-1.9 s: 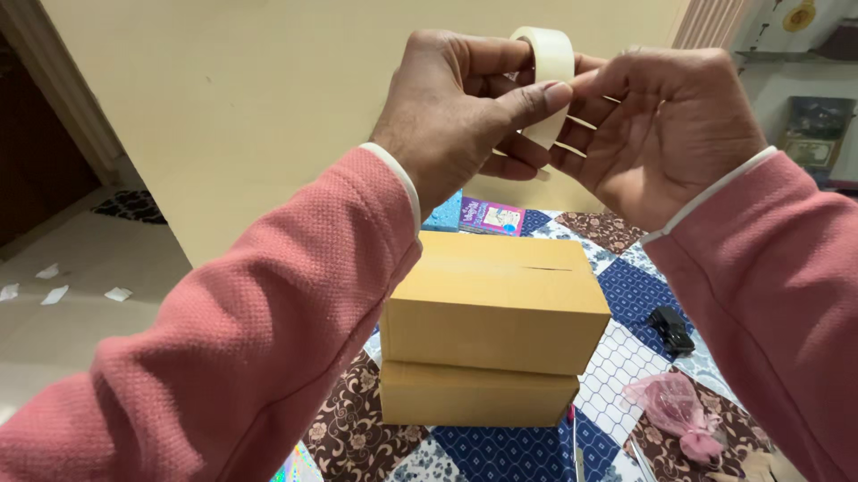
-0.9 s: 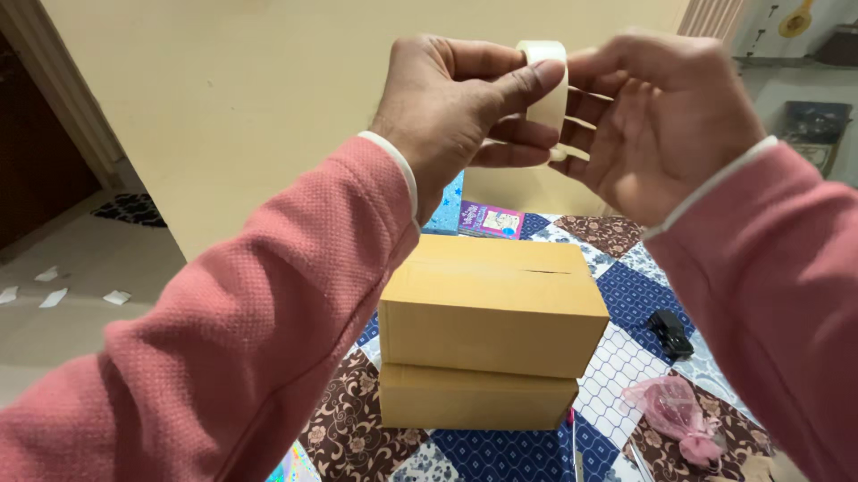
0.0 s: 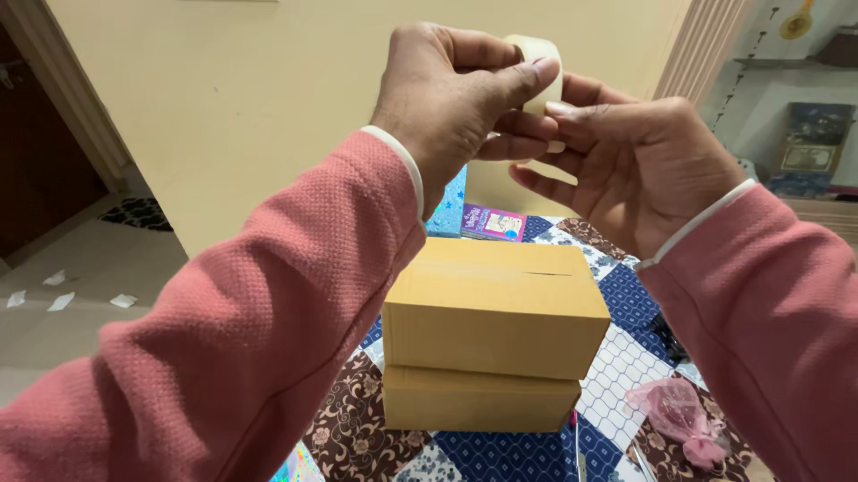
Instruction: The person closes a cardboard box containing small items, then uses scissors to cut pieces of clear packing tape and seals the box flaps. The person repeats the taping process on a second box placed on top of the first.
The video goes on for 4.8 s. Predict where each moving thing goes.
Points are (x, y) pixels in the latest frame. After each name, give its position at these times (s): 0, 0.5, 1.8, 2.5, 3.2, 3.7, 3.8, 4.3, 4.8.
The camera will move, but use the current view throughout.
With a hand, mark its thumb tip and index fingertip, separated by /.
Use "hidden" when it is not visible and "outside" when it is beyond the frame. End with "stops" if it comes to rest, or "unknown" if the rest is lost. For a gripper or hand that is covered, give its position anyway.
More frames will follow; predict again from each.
roll of clear packing tape: (535, 88) (544, 96) (547, 122) (544, 134) (557, 136) (555, 134) (552, 142) (548, 148) (537, 154)
left hand: (548, 62)/(545, 67) (548, 56)/(523, 62) (560, 73)/(531, 105) (556, 91)/(538, 132) (559, 102)/(541, 136) (542, 116)/(540, 146) (527, 122)/(540, 145) (537, 111)/(535, 153) (535, 111)/(531, 162)
right hand: (568, 111)/(530, 78) (572, 76)/(547, 73) (622, 86)/(572, 86) (610, 98)/(568, 92) (615, 88)/(573, 96) (608, 96)/(569, 100) (600, 99)/(565, 102) (595, 116)/(568, 114) (589, 127)/(562, 122)

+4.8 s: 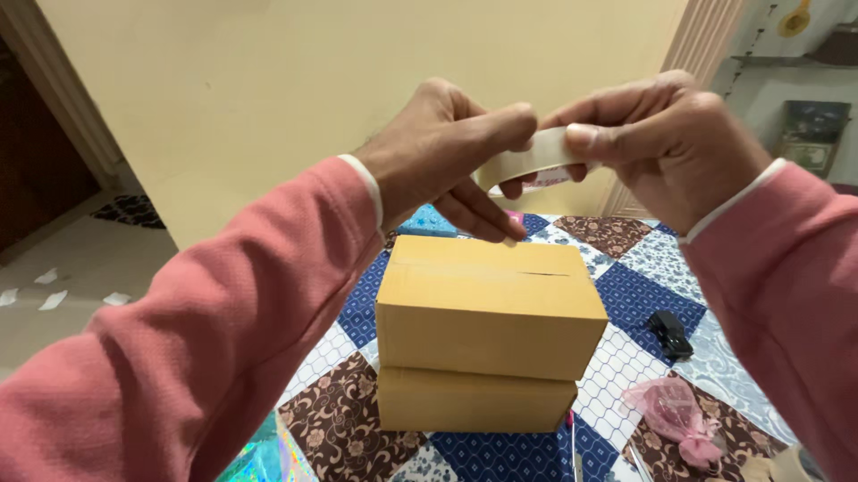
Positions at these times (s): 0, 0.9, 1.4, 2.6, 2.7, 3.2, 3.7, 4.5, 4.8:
roll of clear packing tape: (535, 159) (511, 192) (520, 181) (529, 167) (529, 164) (529, 160) (535, 157) (534, 161) (546, 160)
left hand: (533, 117)/(529, 167) (504, 169)/(502, 200) (508, 159)/(502, 160) (515, 164)/(506, 148) (517, 161)/(512, 148) (513, 153)/(501, 157) (506, 144)/(501, 149) (504, 132)/(505, 154) (505, 124)/(499, 124)
right hand: (588, 132)/(560, 127) (548, 180)/(521, 172) (559, 165)/(532, 158) (555, 171)/(540, 152) (555, 170)/(541, 152) (555, 170)/(540, 149) (558, 162)/(539, 147) (572, 164)/(550, 148) (586, 159)/(563, 148)

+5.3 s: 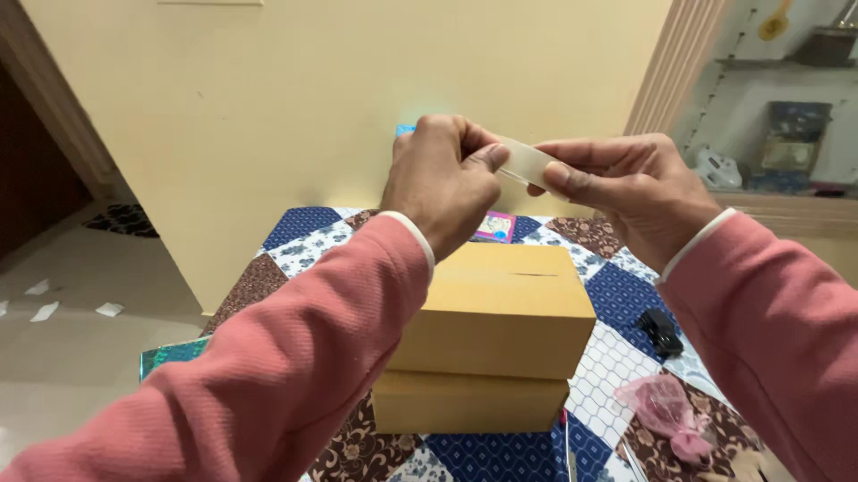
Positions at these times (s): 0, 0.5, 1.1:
roll of clear packing tape: (528, 166) (534, 186) (520, 243)
left hand: (497, 149)/(497, 157) (476, 148)/(488, 164) (503, 185)/(504, 194)
right hand: (561, 176)/(541, 155) (587, 195)/(558, 182) (538, 214)/(520, 194)

